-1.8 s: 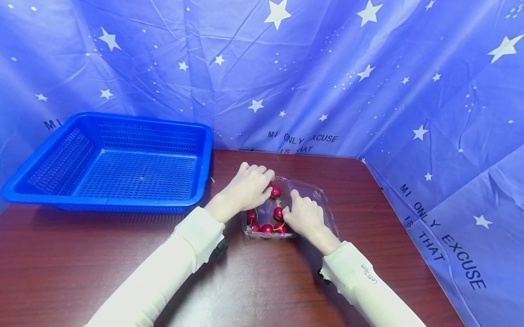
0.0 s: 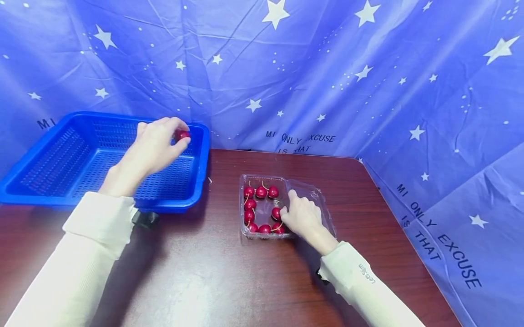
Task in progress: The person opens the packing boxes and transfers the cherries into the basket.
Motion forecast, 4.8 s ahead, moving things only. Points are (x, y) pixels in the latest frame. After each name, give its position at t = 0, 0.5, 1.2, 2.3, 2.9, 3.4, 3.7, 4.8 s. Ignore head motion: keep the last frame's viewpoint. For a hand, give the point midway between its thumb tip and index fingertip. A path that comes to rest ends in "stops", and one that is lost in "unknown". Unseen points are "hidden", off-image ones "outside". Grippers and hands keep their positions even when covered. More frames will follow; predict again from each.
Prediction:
red cherry: (183, 135) (155, 140) hidden hidden hidden hidden hidden (135, 198)
left hand: (192, 134) (165, 138) (145, 167) (144, 169) (156, 156) (180, 150) (197, 151) (258, 193)

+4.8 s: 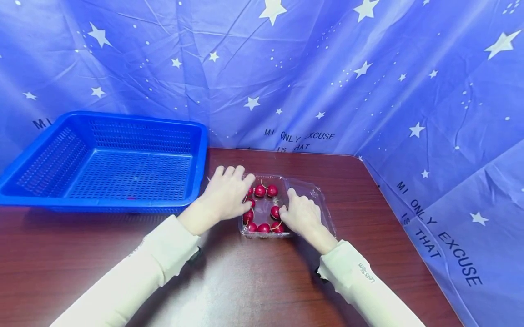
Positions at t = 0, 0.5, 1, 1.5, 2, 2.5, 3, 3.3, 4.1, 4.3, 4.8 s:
left hand: (256, 192) (268, 207) stops

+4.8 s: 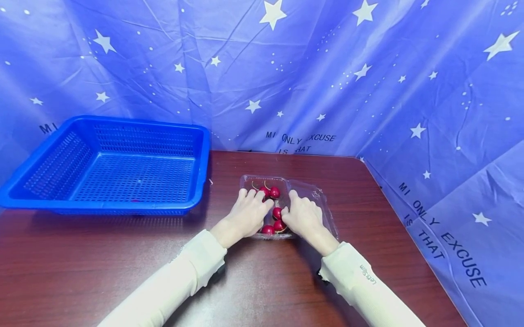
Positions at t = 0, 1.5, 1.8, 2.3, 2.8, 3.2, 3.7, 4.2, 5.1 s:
red cherry: hidden hidden hidden hidden (208, 140) (185, 136) (157, 133) (140, 137) (111, 146)
left hand: (270, 211) (269, 182) (265, 176) (253, 158) (224, 138) (202, 131) (172, 128) (155, 132) (127, 144)

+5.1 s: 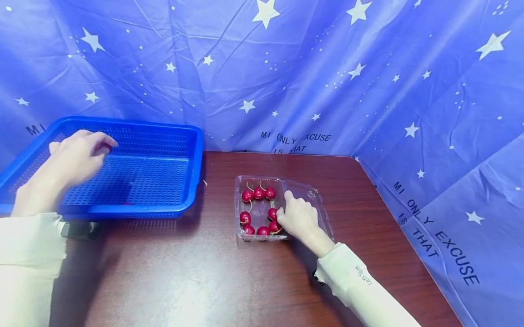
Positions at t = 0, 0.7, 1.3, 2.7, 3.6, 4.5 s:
red cherry: (100, 148) (124, 162) (130, 169) hidden (118, 191) (118, 191)
left hand: (117, 145) (133, 163) (137, 172) (159, 158) (214, 162) (255, 190)

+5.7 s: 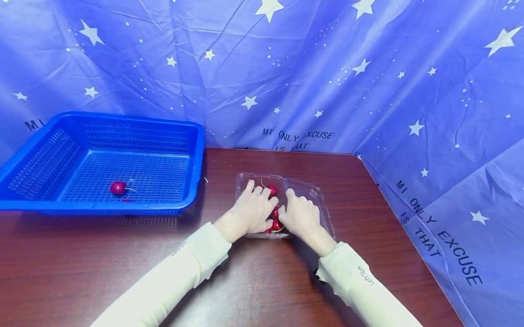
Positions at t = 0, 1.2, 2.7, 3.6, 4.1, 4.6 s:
red cherry: (275, 213) (275, 213) (271, 215) (271, 206) (270, 197) (264, 186)
left hand: (279, 212) (277, 215) (276, 216) (277, 208) (276, 200) (275, 189)

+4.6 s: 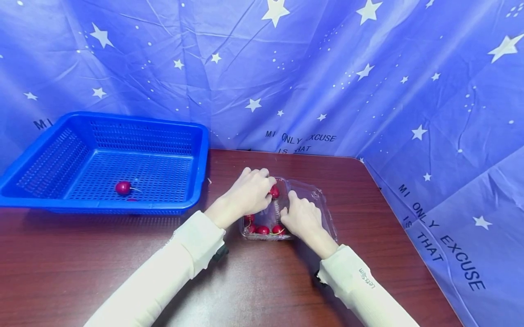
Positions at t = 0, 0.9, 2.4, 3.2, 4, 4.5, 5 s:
red cherry: (268, 187) (255, 163) (166, 143) (136, 163) (138, 172) (140, 171) (141, 175)
left hand: (278, 191) (265, 161) (177, 142) (145, 162) (145, 173) (150, 175) (158, 160)

